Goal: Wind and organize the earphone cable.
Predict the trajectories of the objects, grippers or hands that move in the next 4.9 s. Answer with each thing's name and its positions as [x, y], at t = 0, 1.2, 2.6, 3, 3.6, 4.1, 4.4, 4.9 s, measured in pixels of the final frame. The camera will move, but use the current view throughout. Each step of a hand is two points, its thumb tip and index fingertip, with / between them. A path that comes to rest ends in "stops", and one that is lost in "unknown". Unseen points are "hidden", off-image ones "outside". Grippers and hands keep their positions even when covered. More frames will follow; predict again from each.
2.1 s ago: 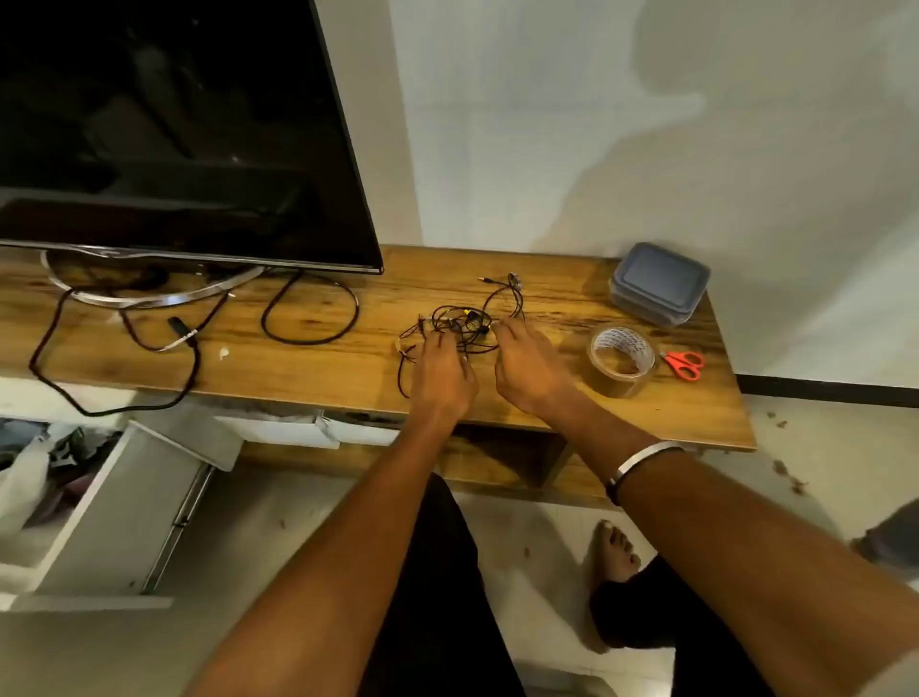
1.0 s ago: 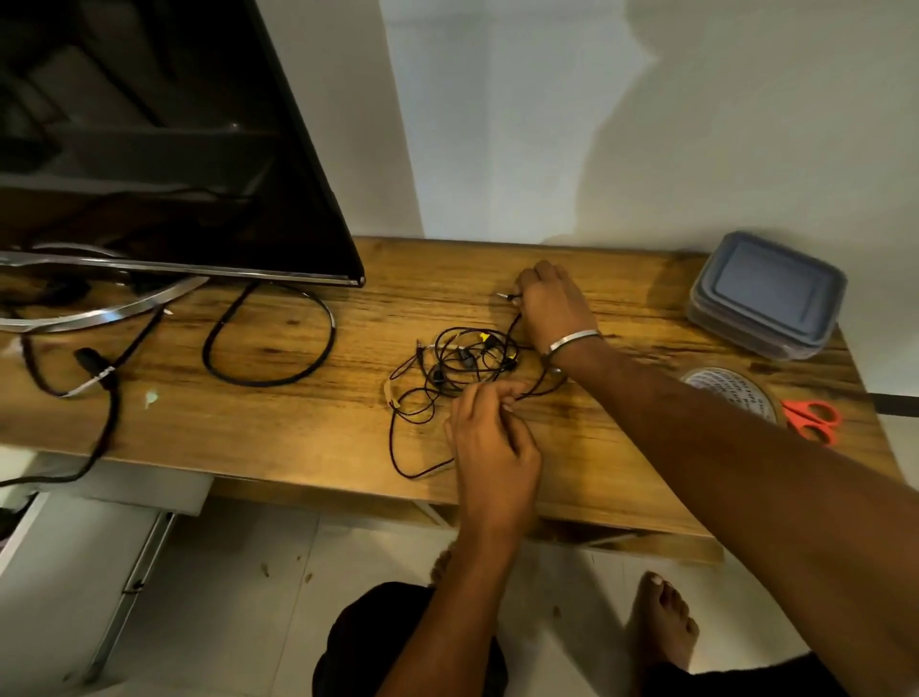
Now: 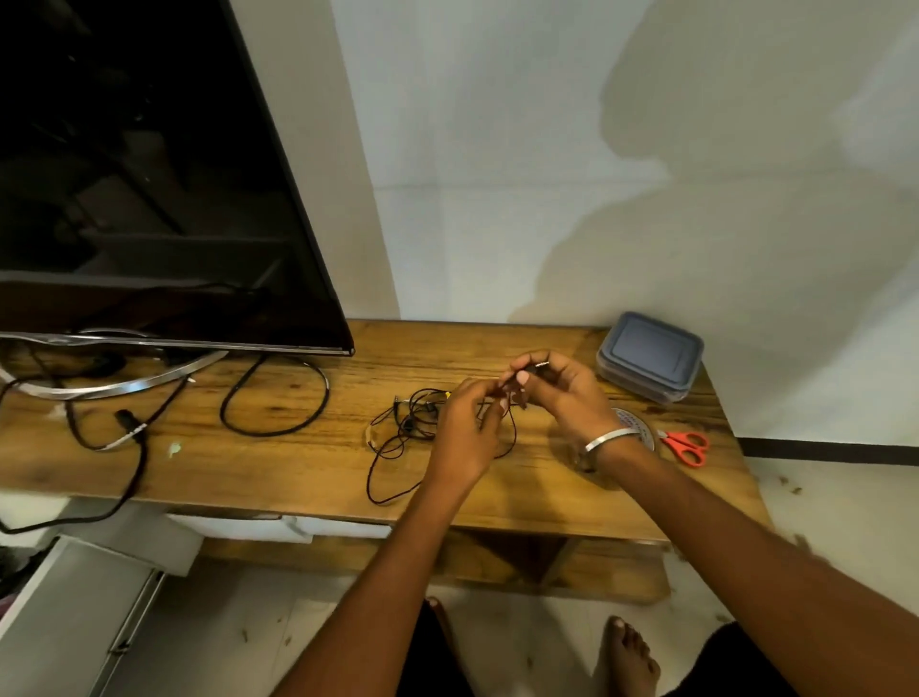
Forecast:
black earphones with yellow earbuds: [503, 402] [492, 415] [545, 376] [552, 361] [560, 379] [550, 365] [554, 371] [550, 374]
plain black earphones: [414, 423] [429, 421] [443, 400] [435, 408] stops
left hand: [501, 397]/[509, 382] [440, 448]/[447, 433] [434, 407]/[386, 370] [558, 364]/[567, 349] [539, 373]/[541, 382] [517, 367]/[518, 383] [527, 373]/[530, 388] [526, 375]/[528, 390]
right hand: [519, 377]/[512, 366] [539, 349]/[522, 352] [644, 293]/[627, 293] [565, 352]/[559, 354] [567, 392]/[564, 369] [581, 367]/[573, 364] [570, 395]/[564, 366] [571, 375]/[553, 369]

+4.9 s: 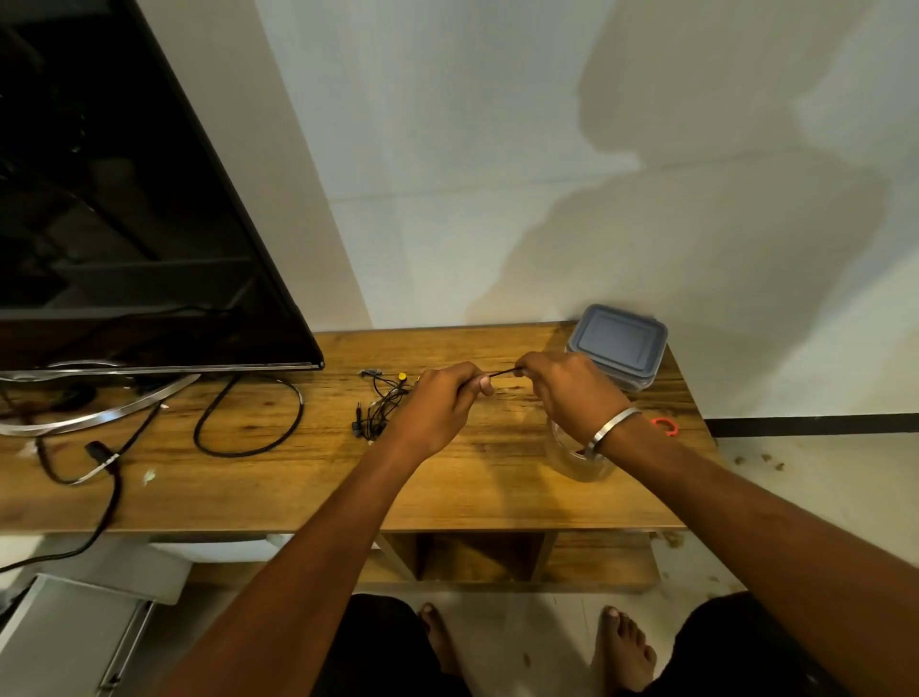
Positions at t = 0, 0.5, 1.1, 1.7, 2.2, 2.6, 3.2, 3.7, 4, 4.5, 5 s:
black earphones with yellow earbuds: [503, 372] [506, 373] [504, 371] [492, 381] [499, 328] [510, 330] [491, 347] [488, 342] [489, 342] [497, 341] [502, 351]
left hand: [487, 375]/[491, 390] [483, 376]/[487, 392] [477, 379]/[481, 399] [482, 366]/[482, 384] [464, 334]/[470, 347] [473, 336]/[473, 351] [485, 345]/[491, 353] [456, 373]/[463, 374] [420, 379]/[440, 385] [474, 377]/[482, 372] [464, 349]/[470, 360]
right hand: [533, 371]/[516, 367] [525, 392]/[519, 354] [549, 370]/[532, 362] [501, 383]/[494, 343] [542, 318]/[533, 326] [563, 316]/[554, 324] [489, 370]/[487, 331] [524, 325]/[512, 330] [530, 322]/[516, 327] [535, 319]/[522, 325] [524, 377]/[526, 334]

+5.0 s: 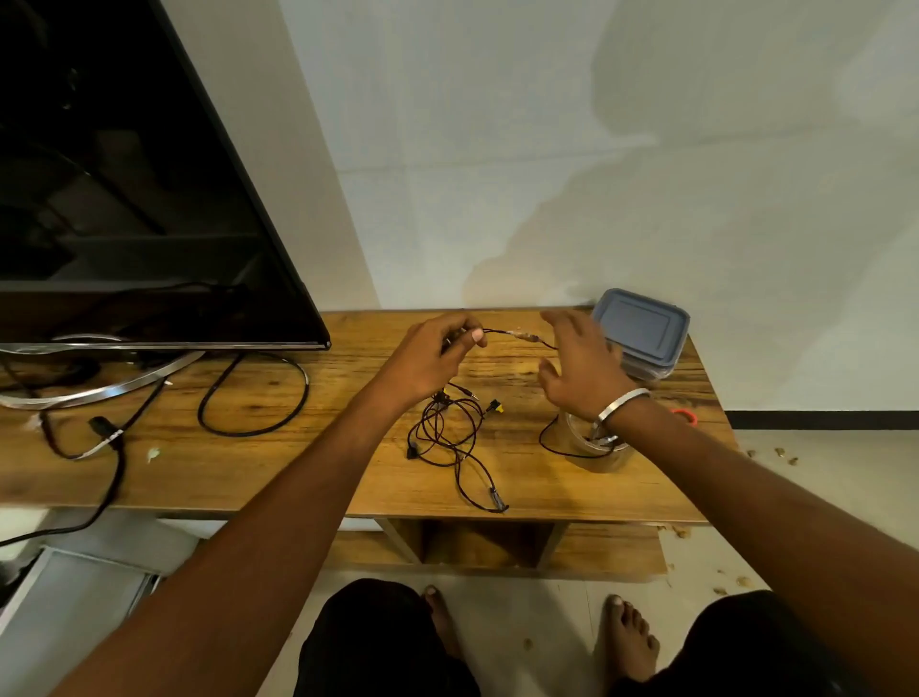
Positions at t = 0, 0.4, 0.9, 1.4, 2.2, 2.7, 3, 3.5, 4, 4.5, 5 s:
black earphones with yellow earbuds: [517, 335] [496, 326] [510, 307] [521, 320] [556, 300] [541, 345] [540, 345] [555, 333] [567, 327] [561, 374] [551, 366]
plain black earphones: [452, 438] [455, 432] [477, 416] [483, 408] [433, 389] [455, 387] [427, 388] [453, 402] [441, 383] [430, 409] [395, 389]
left hand: [477, 331]/[483, 344] [486, 339]/[484, 349] [436, 366]/[445, 365] [418, 387]/[416, 338] [412, 366]/[419, 364] [451, 396]/[436, 339] [516, 385]/[527, 361] [489, 374]/[487, 369] [413, 338]/[427, 339] [423, 384]/[403, 375] [547, 345]/[548, 328]
right hand: [539, 363]/[542, 318] [505, 317]/[503, 322] [552, 281]/[539, 289] [554, 286]/[541, 292] [626, 268]/[609, 276] [570, 300]/[556, 310] [573, 294]/[558, 307] [612, 299]/[595, 311] [630, 309]/[610, 316] [597, 312]/[580, 326] [552, 324]/[542, 334]

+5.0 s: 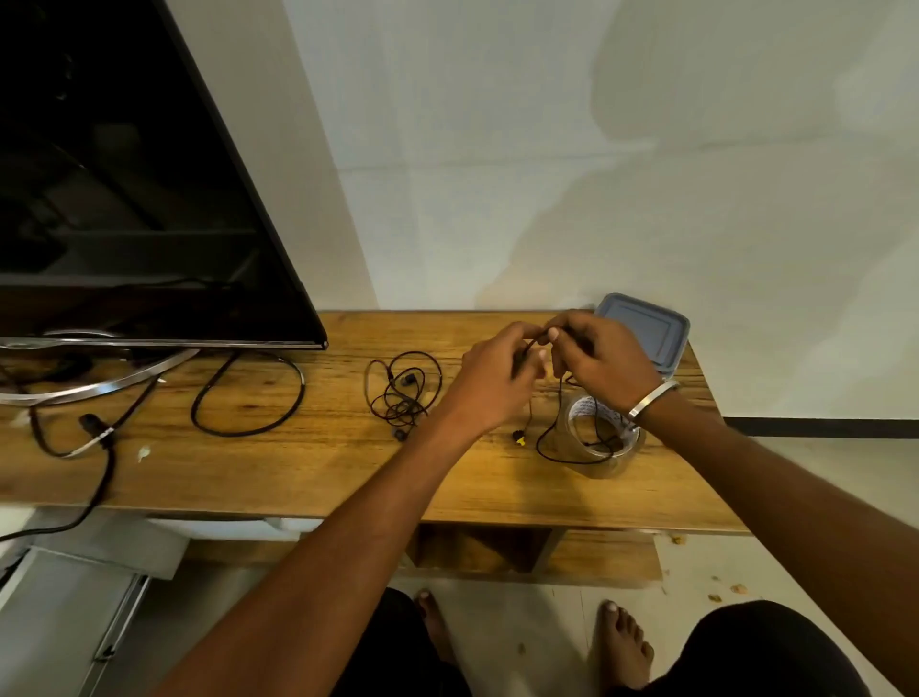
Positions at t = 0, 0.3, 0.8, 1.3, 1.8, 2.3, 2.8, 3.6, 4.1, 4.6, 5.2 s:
black earphones with yellow earbuds: [551, 371] [547, 343] [544, 360] [527, 367] [518, 368] [520, 375] [519, 362] [521, 362] [541, 357] [508, 385] [507, 409]
left hand: [547, 349]/[549, 332] [521, 350]/[524, 336] [517, 353]/[527, 362] [520, 360]/[522, 390] [514, 359]/[523, 385] [511, 370]/[521, 386] [503, 359]/[513, 375] [499, 364]/[509, 386] [495, 377]/[504, 399] [506, 378]/[514, 400] [513, 400]/[519, 423]
right hand: [553, 329]/[543, 339] [585, 315]/[570, 325] [556, 348]/[546, 304] [529, 367]/[526, 362] [518, 377]/[517, 358] [526, 366]/[521, 367] [541, 363]/[518, 348] [543, 351]/[533, 354] [590, 339]/[578, 343] [510, 392]/[494, 374] [524, 376]/[506, 374]

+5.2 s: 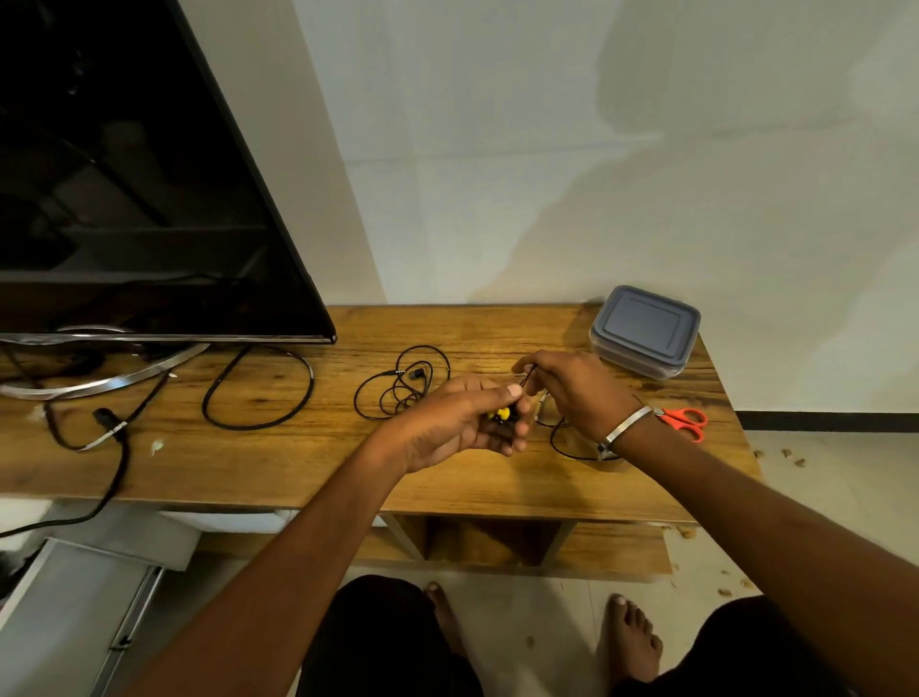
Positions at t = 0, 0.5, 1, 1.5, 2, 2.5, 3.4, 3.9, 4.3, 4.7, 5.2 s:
black earphones with yellow earbuds: [517, 401] [511, 373] [503, 381] [477, 400] [492, 394] [500, 403] [498, 411] [494, 372] [498, 375] [487, 396] [498, 403]
left hand: [522, 391]/[529, 414] [504, 356]/[520, 372] [462, 302]/[487, 292] [448, 323]/[466, 317] [469, 380]/[486, 392] [492, 398]/[509, 412] [511, 394]/[508, 415] [484, 332]/[504, 343] [492, 340]/[511, 335] [493, 382]/[512, 382] [493, 408]/[505, 427]
right hand: [533, 368]/[515, 367] [517, 396]/[515, 381] [518, 423]/[509, 421] [507, 435]/[500, 453] [513, 397]/[505, 406] [515, 400]/[509, 404] [519, 377]/[513, 379] [505, 423]/[500, 435] [489, 435]/[480, 439] [500, 415]/[491, 424] [524, 373]/[515, 382]

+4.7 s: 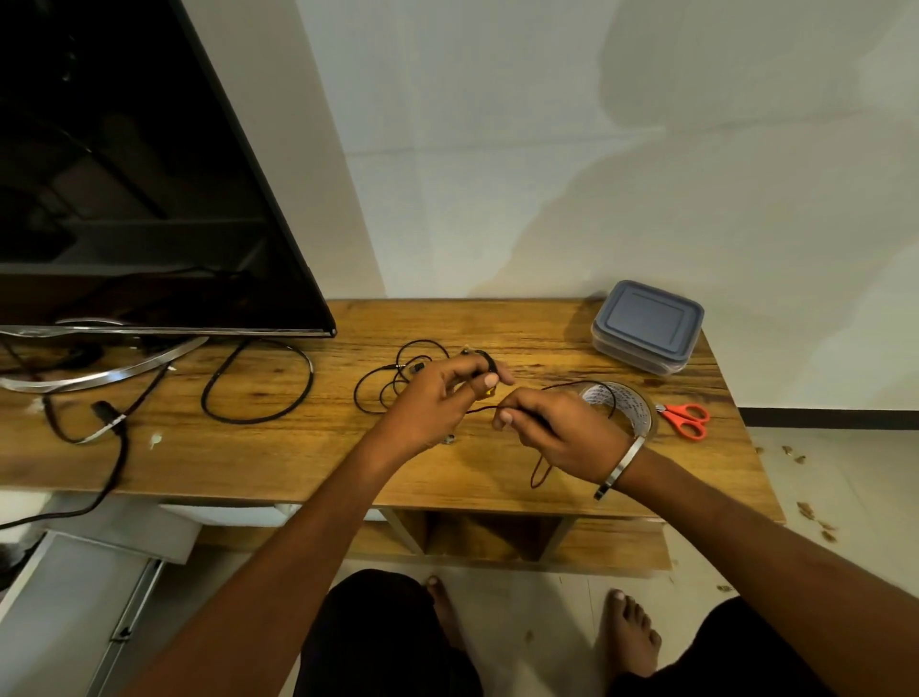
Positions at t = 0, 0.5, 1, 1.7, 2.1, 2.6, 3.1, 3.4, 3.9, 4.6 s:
black earphones with yellow earbuds: [488, 391] [499, 399] [515, 408] [519, 368] [485, 381] [501, 406] [522, 428] [516, 393] [499, 368] [474, 395]
left hand: [495, 377]/[514, 377] [495, 403]/[507, 422] [522, 400]/[534, 424] [516, 333]/[532, 351] [503, 368]/[513, 385] [499, 413]/[508, 437] [536, 408]/[533, 436] [522, 361]/[528, 388] [499, 340]/[519, 358] [490, 388]/[496, 406]
right hand: [501, 411]/[492, 419] [526, 368]/[517, 377] [538, 363]/[531, 375] [510, 407]/[509, 431] [500, 417]/[500, 435] [543, 360]/[534, 381] [539, 358]/[533, 375] [523, 393]/[500, 382] [499, 413]/[490, 433] [492, 428]/[482, 423]

